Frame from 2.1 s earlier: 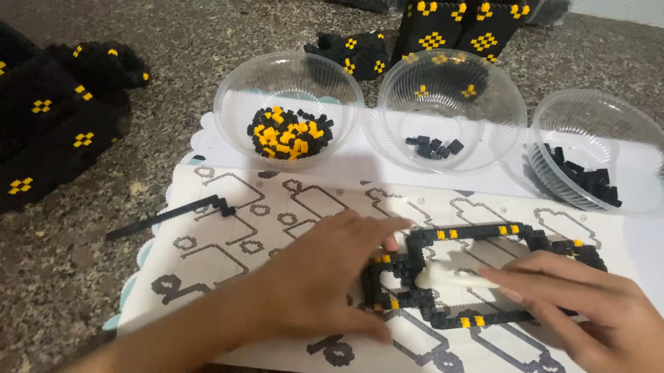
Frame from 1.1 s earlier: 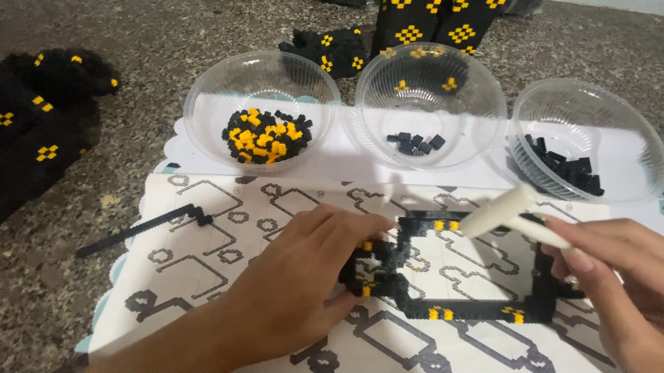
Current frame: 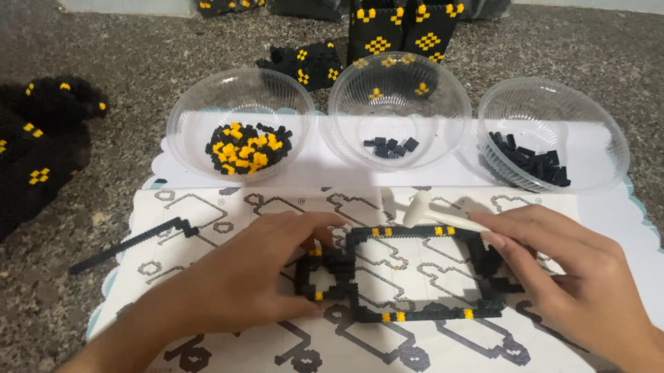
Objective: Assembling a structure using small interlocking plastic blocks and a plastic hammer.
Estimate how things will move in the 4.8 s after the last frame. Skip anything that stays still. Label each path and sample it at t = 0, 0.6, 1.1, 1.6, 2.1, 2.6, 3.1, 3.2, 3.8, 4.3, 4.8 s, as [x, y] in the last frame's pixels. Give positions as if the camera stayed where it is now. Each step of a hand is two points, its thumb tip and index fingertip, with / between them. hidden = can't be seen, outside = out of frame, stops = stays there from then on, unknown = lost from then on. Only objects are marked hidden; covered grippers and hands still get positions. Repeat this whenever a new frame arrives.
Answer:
white plastic hammer: [438, 216] [510, 153] [518, 149] [510, 153] [491, 167] [476, 191] [508, 179] [516, 171] [522, 158] [524, 159] outside
black and yellow block frame with two end loops: [417, 274] [438, 249] [422, 223] [421, 267] [394, 291] [381, 286] [364, 263] [358, 259] [358, 255] [368, 276] [384, 288]
left hand: [321, 315]/[344, 226] [316, 258]/[331, 209] [308, 213]/[324, 204] [312, 265]/[329, 214] [297, 329]/[326, 241] outside/[423, 267] [396, 337]/[433, 302] [397, 327]/[421, 286] [411, 316]/[428, 286] [421, 349]/[440, 304] [447, 339]/[463, 312]
right hand: [499, 243]/[476, 217] [558, 193]/[539, 178] [564, 190]/[547, 175] [561, 194]/[538, 178] [543, 204]/[525, 182] [527, 221]/[510, 202] [565, 212]/[545, 193] [573, 208]/[553, 185] [574, 208]/[544, 192] [574, 203]/[544, 194] outside

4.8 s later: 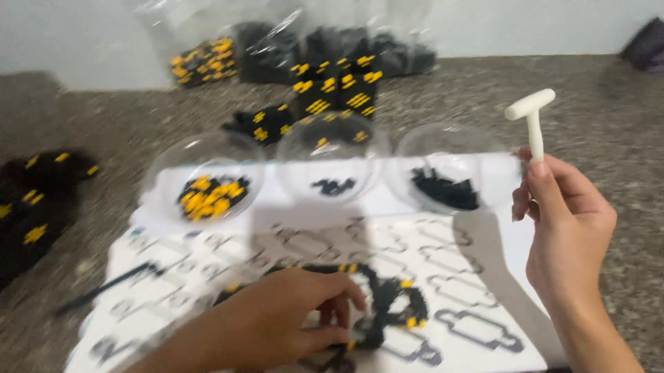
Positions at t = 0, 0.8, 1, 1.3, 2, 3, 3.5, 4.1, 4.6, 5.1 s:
white plastic hammer: [533, 120] [554, 122] [544, 126] [468, 157] [437, 306] [391, 340] [383, 350] [381, 363] stops
small black block: hidden hidden [427, 169] [396, 210] [309, 326] hidden hidden hidden hidden hidden
left hand: [345, 338]/[359, 317] [455, 167]/[470, 167] [423, 171]/[432, 176] [334, 300]/[337, 290] [299, 325]/[314, 321] [315, 317]/[316, 330] [321, 317]/[317, 332] [327, 317]/[318, 335] [329, 317]/[317, 337] [330, 319]/[313, 343]
right hand: [537, 161]/[525, 156] [556, 157]/[541, 156] [542, 164]/[539, 167] [487, 193]/[478, 191] [470, 304]/[451, 295] [425, 329]/[399, 315] [426, 341]/[398, 324] [427, 357]/[397, 331] stops

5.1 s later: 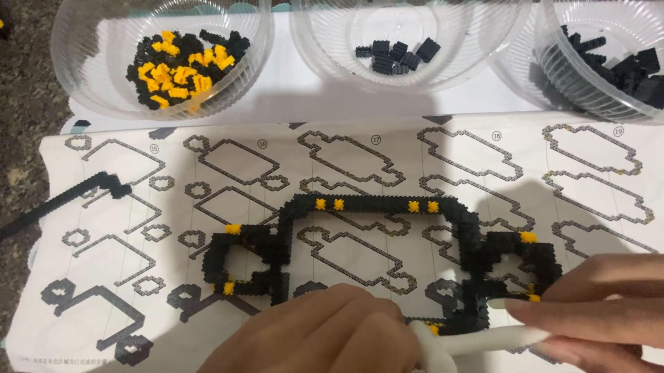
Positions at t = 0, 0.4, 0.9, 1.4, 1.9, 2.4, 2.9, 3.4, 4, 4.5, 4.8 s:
white plastic hammer: [469, 342] [470, 321] [485, 341] [485, 340] [477, 334] [485, 354] [478, 319] [481, 334] [473, 329] [486, 355] [463, 321]
black and yellow block frame with two end loops: [378, 266] [370, 271] [365, 269] [366, 266] [363, 268] [365, 268] stops
left hand: [428, 332]/[389, 370] [429, 342]/outside [435, 357]/outside [427, 351]/outside [423, 353]/outside [424, 349]/outside [421, 350]/outside [433, 367]/outside [426, 364]/outside [413, 353]/outside [409, 349]/outside
right hand: [547, 343]/[504, 310] [546, 330]/[509, 297] [559, 336]/[520, 303] [549, 338]/[512, 306] [559, 339]/[514, 306] [561, 353]/[518, 314] [553, 333]/[510, 299] [555, 338]/[504, 305] [554, 323]/[492, 302] [553, 334]/[497, 310] [546, 320]/[487, 301]

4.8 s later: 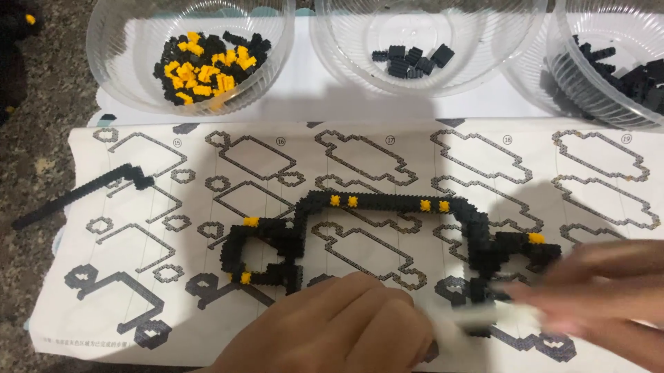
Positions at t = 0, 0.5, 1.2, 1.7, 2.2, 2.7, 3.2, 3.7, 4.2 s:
white plastic hammer: [472, 319] [485, 340] [481, 335] [480, 324] [490, 343] [532, 325] [554, 219] [522, 242] [541, 277]
black and yellow block frame with two end loops: [389, 262] [388, 261] [386, 262] [385, 263] [382, 262] [368, 268] [351, 232] [354, 229] [352, 235]
left hand: [427, 335]/[389, 367] [424, 335]/[394, 364] [423, 335]/[388, 368] [429, 337]/[388, 365] [370, 323]/[379, 329] [350, 342]/[367, 314] [350, 272]/[343, 282] [352, 272]/[346, 273] [351, 278]/[344, 278]
right hand: [555, 320]/[496, 300] [570, 350]/[510, 315] [560, 338]/[504, 311] [554, 333]/[501, 307] [557, 327]/[506, 299] [593, 314]/[563, 286] [610, 249]/[576, 225] [582, 265]/[563, 234] [607, 278]/[574, 252]

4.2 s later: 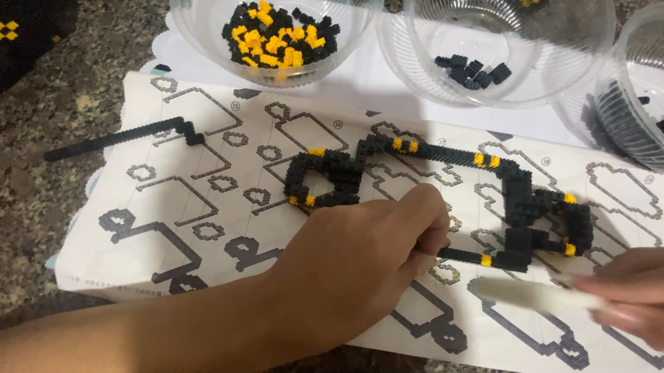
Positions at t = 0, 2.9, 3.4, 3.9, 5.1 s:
white plastic hammer: [534, 295] [526, 260] outside outside outside
black and yellow block frame with two end loops: [436, 203] [437, 198] [461, 197] [448, 190] [407, 191]
left hand: [425, 244]/[424, 241] [429, 252]/[434, 233] [469, 230]/[474, 249] [518, 250]/[546, 210] [445, 242]/[454, 233]
right hand: [596, 304]/[570, 276] [581, 291]/[550, 260] outside outside outside

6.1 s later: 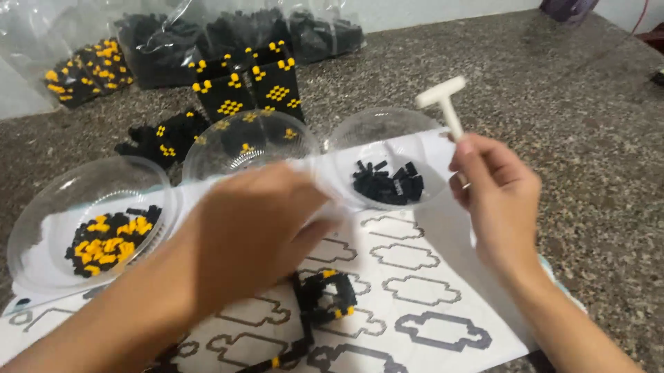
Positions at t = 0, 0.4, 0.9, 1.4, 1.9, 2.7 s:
white plastic hammer: [447, 107] [456, 102] [437, 111] [321, 246] [372, 281] [296, 339]
left hand: [334, 226]/[325, 212] [368, 153]/[380, 161] [261, 184]/[274, 176] [165, 368]/[175, 357] outside outside
right hand: [462, 144]/[449, 146] [468, 141]/[457, 141] [452, 153]/[447, 154] [340, 274]/[339, 263] [400, 296]/[379, 280] [334, 334]/[313, 316]

